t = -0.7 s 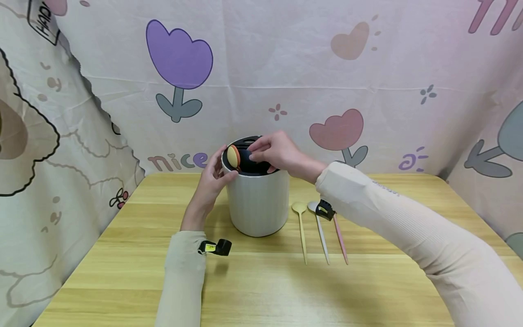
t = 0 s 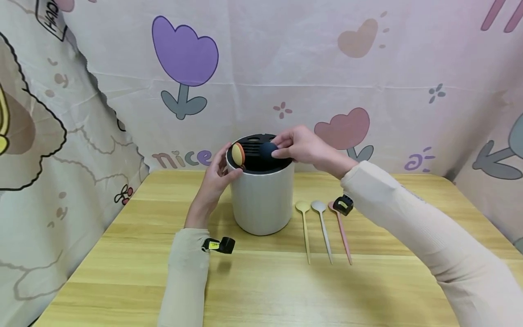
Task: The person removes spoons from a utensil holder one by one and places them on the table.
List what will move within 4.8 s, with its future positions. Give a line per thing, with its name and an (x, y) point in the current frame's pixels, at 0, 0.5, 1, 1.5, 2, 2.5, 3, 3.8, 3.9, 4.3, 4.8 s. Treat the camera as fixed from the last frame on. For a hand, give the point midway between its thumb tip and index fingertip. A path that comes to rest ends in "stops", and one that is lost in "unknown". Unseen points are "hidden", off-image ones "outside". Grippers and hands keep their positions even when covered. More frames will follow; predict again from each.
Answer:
dark blue spoon: (267, 153) (275, 153) (285, 141) (311, 125) (321, 160) (319, 183) (323, 194) (342, 212) (349, 216) (359, 222) (363, 225)
right hand: (266, 151) (274, 151) (283, 137) (322, 110) (330, 136) (326, 154) (319, 170) (332, 186) (338, 190) (347, 194) (350, 203)

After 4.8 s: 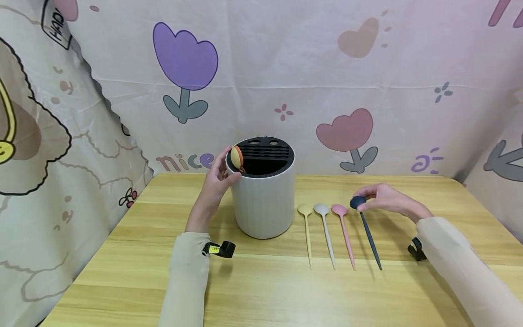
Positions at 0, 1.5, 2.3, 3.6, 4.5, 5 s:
orange spoon: (242, 158) (242, 158) (242, 158) (241, 160) (249, 156) (260, 146)
right hand: (353, 206) (349, 204) (322, 168) (230, 150) (246, 152) (258, 134)

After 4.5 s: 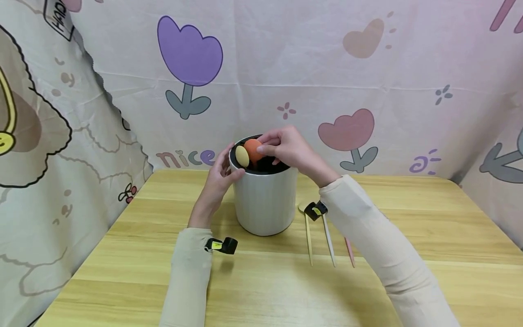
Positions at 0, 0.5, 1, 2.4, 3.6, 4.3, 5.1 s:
orange spoon: (253, 153) (264, 143) (280, 119) (336, 191) (373, 216) (384, 221) (384, 229)
right hand: (250, 149) (264, 132) (286, 100) (327, 164) (361, 189) (373, 199) (367, 209)

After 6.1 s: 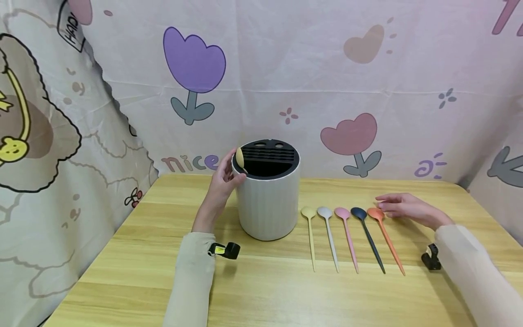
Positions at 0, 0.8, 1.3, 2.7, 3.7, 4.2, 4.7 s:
yellow spoon: (240, 160) (240, 160) (240, 160) (240, 160) (242, 159) (244, 161) (252, 154)
right hand: (378, 203) (364, 184) (346, 187) (239, 149) (240, 162) (241, 165) (248, 150)

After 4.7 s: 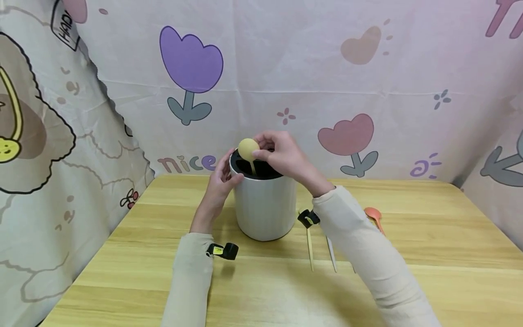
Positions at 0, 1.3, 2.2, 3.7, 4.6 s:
yellow spoon: (250, 154) (275, 141) (290, 198) (369, 228) (401, 236)
right hand: (246, 150) (279, 121) (285, 182) (360, 201) (388, 214)

